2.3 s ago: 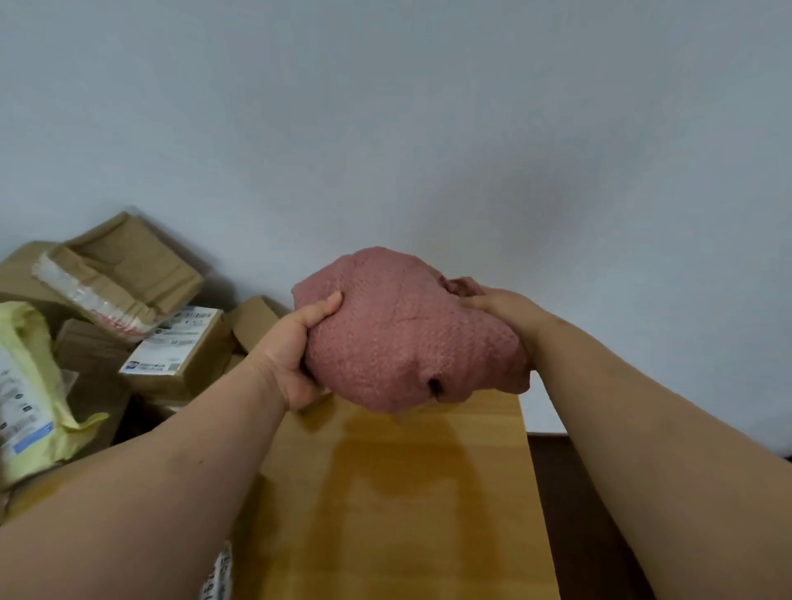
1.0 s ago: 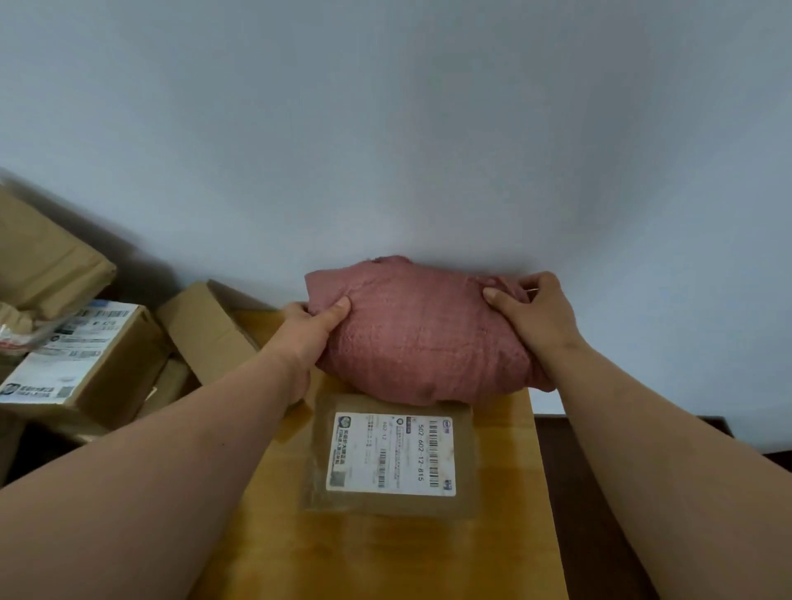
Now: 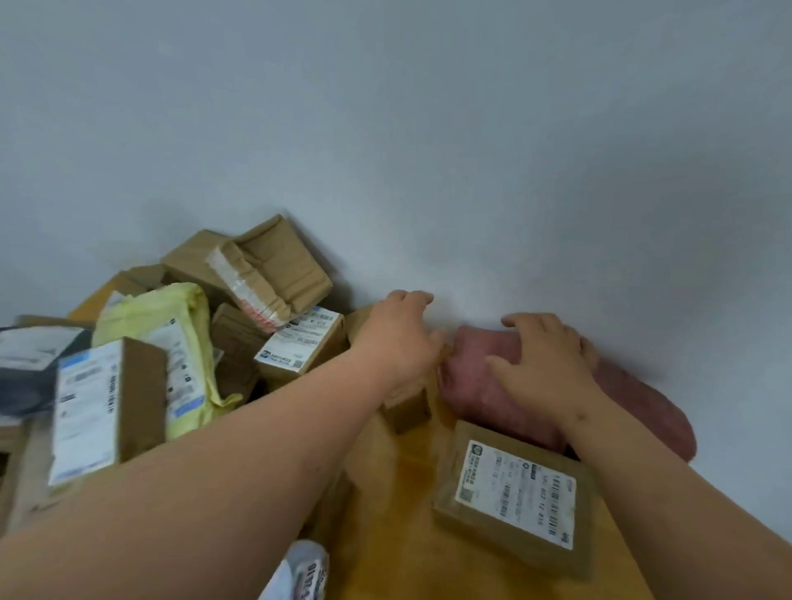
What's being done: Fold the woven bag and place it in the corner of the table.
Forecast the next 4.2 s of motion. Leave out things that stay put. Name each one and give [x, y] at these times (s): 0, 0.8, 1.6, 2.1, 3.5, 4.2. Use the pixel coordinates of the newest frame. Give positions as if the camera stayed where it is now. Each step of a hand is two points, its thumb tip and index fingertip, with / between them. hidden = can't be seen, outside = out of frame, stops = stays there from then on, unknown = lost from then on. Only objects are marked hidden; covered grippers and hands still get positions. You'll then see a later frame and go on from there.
pink woven bag: [563, 396] [537, 397] stops
yellow plastic mailer: [167, 356] [167, 356] [96, 386] [155, 378] [58, 383] [58, 383]
dark grey plastic mailer: [37, 365] [37, 365] [15, 353] [62, 334] [98, 313] [98, 313]
white padded mailer: hidden hidden hidden [103, 355] [112, 365] [129, 367]
thin printed box with white label: hidden hidden hidden hidden [196, 390] [237, 395]
left hand: [439, 324]/[426, 288] [1, 339]/[21, 300] [34, 338]/[51, 291] [56, 362]/[97, 331] [156, 338]/[184, 314] [182, 354]/[208, 343]
right hand: [487, 356]/[498, 316] [7, 482]/[29, 379] [70, 366]/[95, 321] [150, 388]/[145, 332] [185, 348]/[196, 329] [219, 385]/[228, 328]

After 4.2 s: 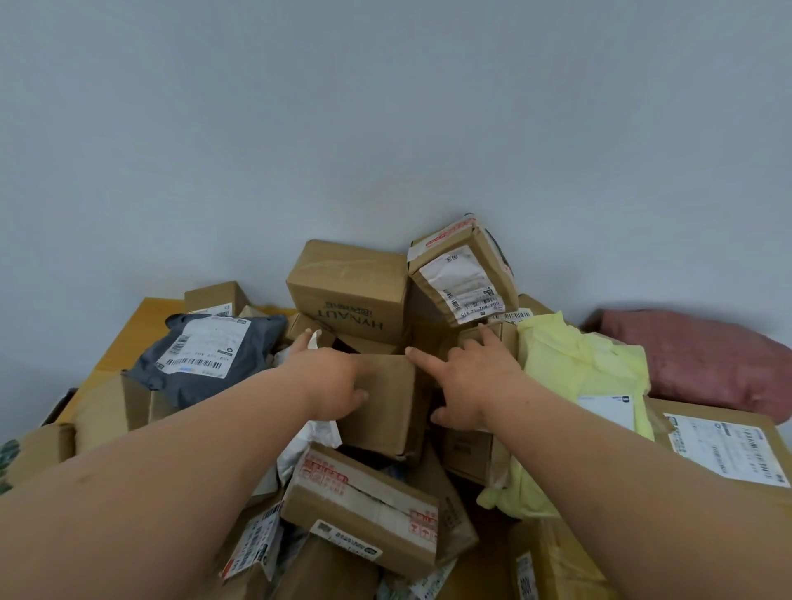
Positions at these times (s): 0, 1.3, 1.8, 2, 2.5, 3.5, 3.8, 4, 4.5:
yellow plastic mailer: [575, 408] [575, 408] [575, 408] [575, 408] [629, 491] [643, 478] [643, 478] [643, 478] [635, 482]
white padded mailer: [306, 408] [304, 406] [294, 407] [300, 405] [298, 392] stops
HYNAUT cardboard box: [350, 291] [397, 291] stops
crumpled box with red-printed tape: [462, 272] [575, 267] [613, 302] stops
taped box with blue-and-white label: [510, 361] [510, 361] [510, 361] [510, 361] [510, 361] [544, 368] [551, 378] [570, 395] [549, 396]
thin printed box with white label: [480, 414] [479, 409] [497, 436] [513, 461] [474, 486] [483, 483] [497, 485] [495, 480] [533, 526]
left hand: [368, 382]/[373, 365] [354, 303]/[354, 270] [347, 409]/[341, 402] [358, 404]/[349, 393] [512, 430]/[515, 388] [494, 403]/[495, 352] [496, 413]/[493, 405] [476, 426]/[468, 417] [544, 455]/[523, 425]
right hand: [425, 408]/[404, 345] [468, 289]/[473, 269] [479, 424]/[468, 391] [483, 409]/[494, 408] [533, 400]/[536, 341] [525, 388]/[553, 342] [571, 404]/[571, 356] [606, 407]/[594, 376] [637, 452]/[635, 435]

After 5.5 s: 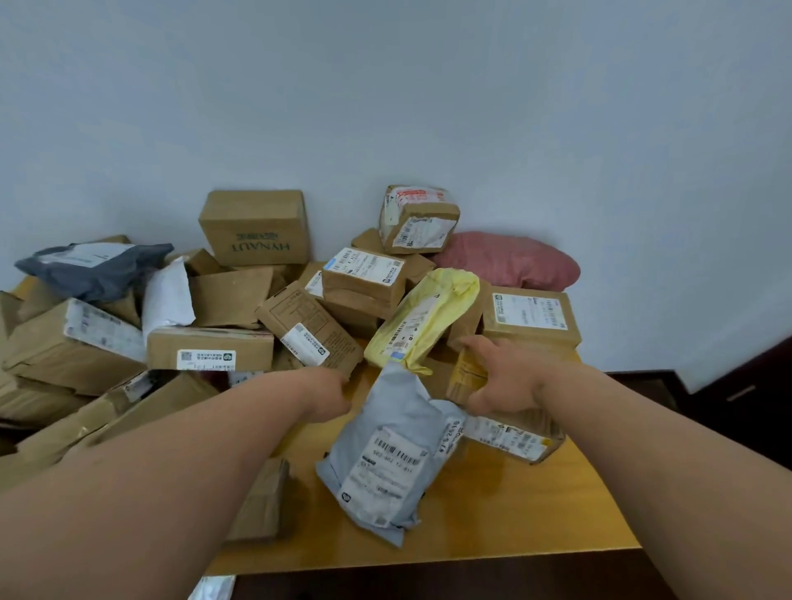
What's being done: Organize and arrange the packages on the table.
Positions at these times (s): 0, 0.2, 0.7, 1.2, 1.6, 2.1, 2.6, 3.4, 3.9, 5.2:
dark grey plastic mailer: [93, 267] [93, 267] [93, 267] [93, 267] [93, 267] [93, 267] [93, 267] [93, 267] [104, 271] [49, 276]
white padded mailer: [167, 299] [167, 299] [167, 299] [167, 299] [167, 299] [167, 299] [167, 299] [172, 298] [170, 301] [161, 264]
narrow box with red-printed tape: [210, 350] [210, 350] [210, 350] [215, 349] [226, 353] [261, 379] [336, 463] stops
yellow-taped box marked 1006: [510, 402] [526, 388] [523, 367] [507, 367] stops
large flat brown box: [233, 298] [233, 298] [233, 298] [233, 298] [233, 298] [233, 298] [228, 302] [231, 305] [205, 305] [205, 305]
small plain brown box: hidden hidden hidden hidden [38, 297] [38, 297] [38, 297] [38, 297] hidden [78, 289]
left hand: [352, 400]/[345, 377] [342, 386]/[343, 379] [345, 364]/[328, 338] [175, 358]/[159, 316] [174, 348]/[172, 324] [189, 366]/[202, 342] [211, 326]/[227, 301] [142, 316]/[153, 304] [92, 287]/[82, 254] [53, 291]/[58, 275]
right hand: [462, 406]/[461, 334] [493, 384]/[488, 321] [464, 345]/[455, 314] [265, 385]/[238, 344] [209, 366]/[211, 323] [196, 360]/[212, 348] [258, 335]/[244, 307] [216, 343]/[211, 321] [145, 335]/[126, 279] [97, 287]/[122, 288]

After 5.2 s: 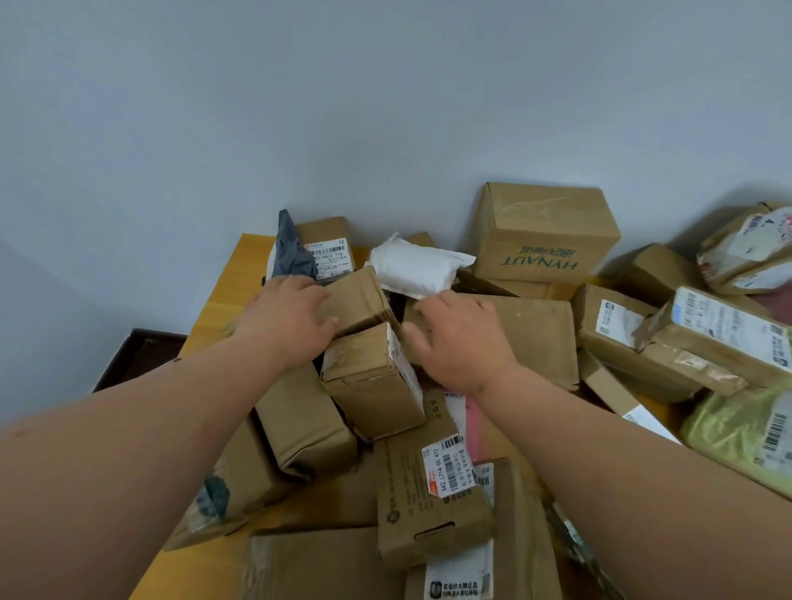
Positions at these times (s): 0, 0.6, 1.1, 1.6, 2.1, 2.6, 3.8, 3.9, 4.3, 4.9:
yellow plastic mailer: [749, 439] [749, 439] [749, 439] [749, 439] [749, 439] [749, 439] [749, 439] [749, 439] [749, 439] outside
narrow box with red-printed tape: [613, 549] [613, 549] [613, 549] [613, 549] [613, 549] [613, 549] outside outside outside outside
long brown cardboard box: [301, 414] [291, 399] [270, 374] stops
small brown box with white label: [374, 380] [456, 409] [406, 428] [417, 407] [400, 402] stops
small plain brown box: [353, 303] [347, 325] stops
flat box with red-and-white label: [429, 485] [429, 485] [429, 485] [429, 485] [517, 546] [476, 531] [400, 477] [390, 482] [373, 520] [373, 520]
pink plastic mailer: [464, 427] [464, 427] [464, 427] [464, 427] [464, 427] [543, 480] [522, 465] [511, 464] [525, 498] [525, 498]
flat box with blue-and-white label: hidden hidden hidden hidden [585, 462] [589, 449] [613, 443] [613, 443] [613, 443] [619, 466]
thin printed box with white label: [625, 402] [625, 402] [625, 402] [625, 402] [625, 402] [625, 402] [779, 484] [778, 485] [768, 512] [768, 512]
small flat parcel with green print and label: [610, 535] [610, 535] [610, 535] [610, 535] [610, 535] [610, 535] [591, 520] [573, 520] [581, 525] [544, 543]
left hand: [340, 310]/[329, 282] [315, 369]/[319, 322] [388, 429]/[378, 367] [434, 457]/[430, 404] [544, 498]/[554, 454] [576, 489]/[563, 447] [605, 566]/[591, 532] [597, 561]/[561, 533] [661, 560]/[655, 498] [712, 546]/[680, 496]
right hand: [406, 319]/[414, 315] [484, 346]/[486, 331] [452, 426]/[455, 392] [554, 491]/[548, 469] [583, 450]/[566, 418] [609, 488]/[597, 433] [725, 596]/[674, 477] [755, 586]/[698, 479] outside outside

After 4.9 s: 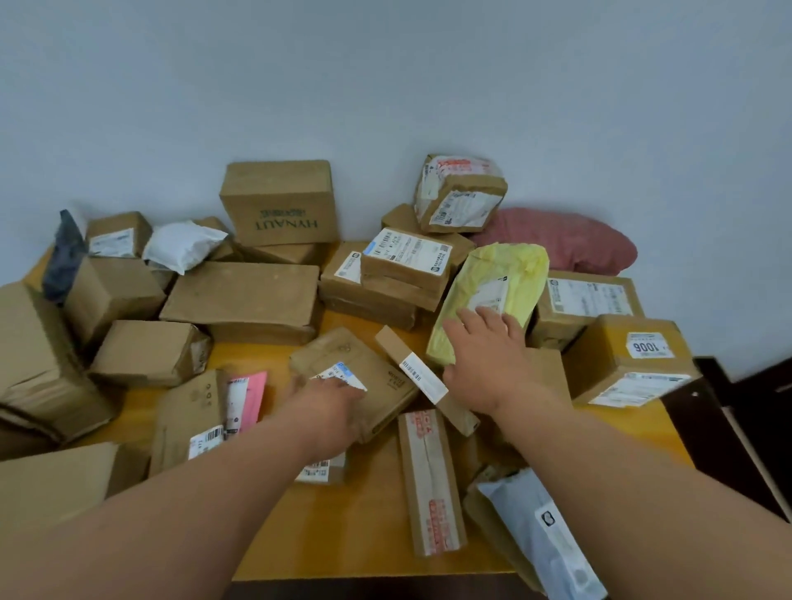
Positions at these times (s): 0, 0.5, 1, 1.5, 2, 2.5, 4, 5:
yellow plastic mailer: [491, 297] [514, 288] [514, 288] [514, 288] [514, 288] [514, 288] hidden hidden
white padded mailer: [183, 245] [183, 245] [183, 245] [183, 245] [183, 245] [183, 245] [183, 245] [144, 250]
HYNAUT cardboard box: [280, 203] [280, 203] [280, 203] [280, 203] [312, 192] [338, 221] [360, 245] [360, 245]
taped box with blue-and-white label: [406, 267] [403, 263] [402, 333] [391, 340] [391, 340] [391, 340] [391, 340] hidden
brown box marked 2004: [363, 285] [363, 285] [363, 285] [373, 277] [387, 286] stops
large flat brown box: [241, 301] [241, 297] [241, 300] [257, 302] stops
small plain brown box: [114, 298] [114, 298] [114, 298] [114, 298] [114, 298] [114, 298] [121, 289] [151, 324]
left hand: [365, 413]/[366, 386] [313, 343]/[306, 300] [290, 330]/[291, 312] [239, 254]/[223, 220] [250, 178]/[257, 199] [306, 238]/[312, 244] [100, 319]/[115, 280] [124, 266]/[132, 276]
right hand: [447, 356]/[441, 313] [396, 297]/[403, 255] [372, 268]/[398, 289] [311, 249]/[309, 218] [324, 193]/[346, 188] [345, 215]/[357, 223] [154, 329]/[150, 306] [149, 253]/[160, 228]

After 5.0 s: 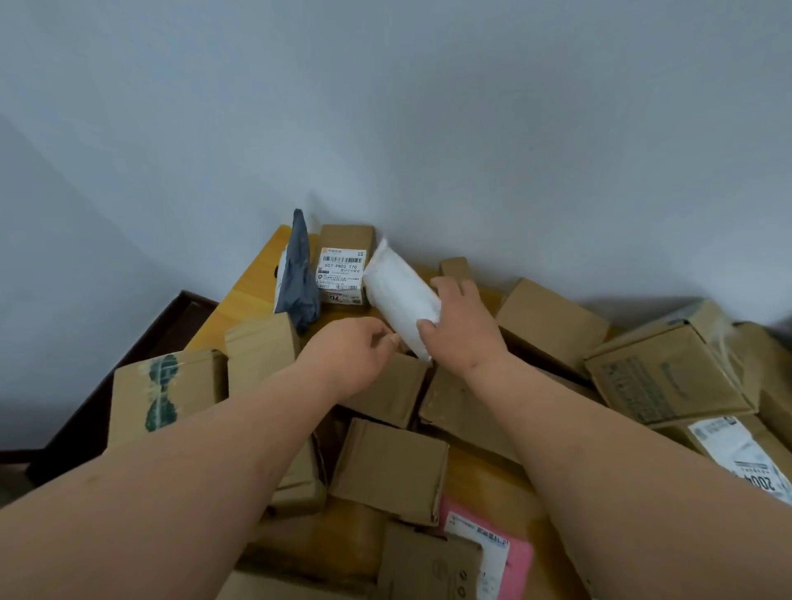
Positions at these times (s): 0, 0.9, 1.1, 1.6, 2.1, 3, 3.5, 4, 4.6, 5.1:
white padded mailer: [401, 297] [371, 329] stops
box with green-patterned tape: [163, 396] [181, 449] [187, 447] [189, 454] [116, 474] [77, 446] [135, 476] [146, 394] [166, 379] [27, 396]
long brown cardboard box: [275, 402] [274, 421] [279, 420] [256, 435] [255, 417] [255, 417] [255, 417] [255, 417] [244, 421] [136, 430]
left hand: [397, 333]/[393, 339] [192, 357]/[162, 316] [189, 408]/[144, 363] [133, 438]/[129, 383] [78, 424]/[81, 411] [32, 402]/[55, 400] [75, 449]/[72, 417] [117, 388]/[124, 356] [122, 360]/[126, 327] [85, 372]/[136, 422]
right hand: [420, 316]/[432, 280] [263, 418]/[272, 361] [256, 470]/[264, 386] [222, 432]/[230, 412] [118, 494]/[117, 446] [69, 392]/[183, 382] [125, 461]/[208, 434] [160, 394]/[187, 376] [240, 399]/[308, 357] [204, 438]/[211, 428]

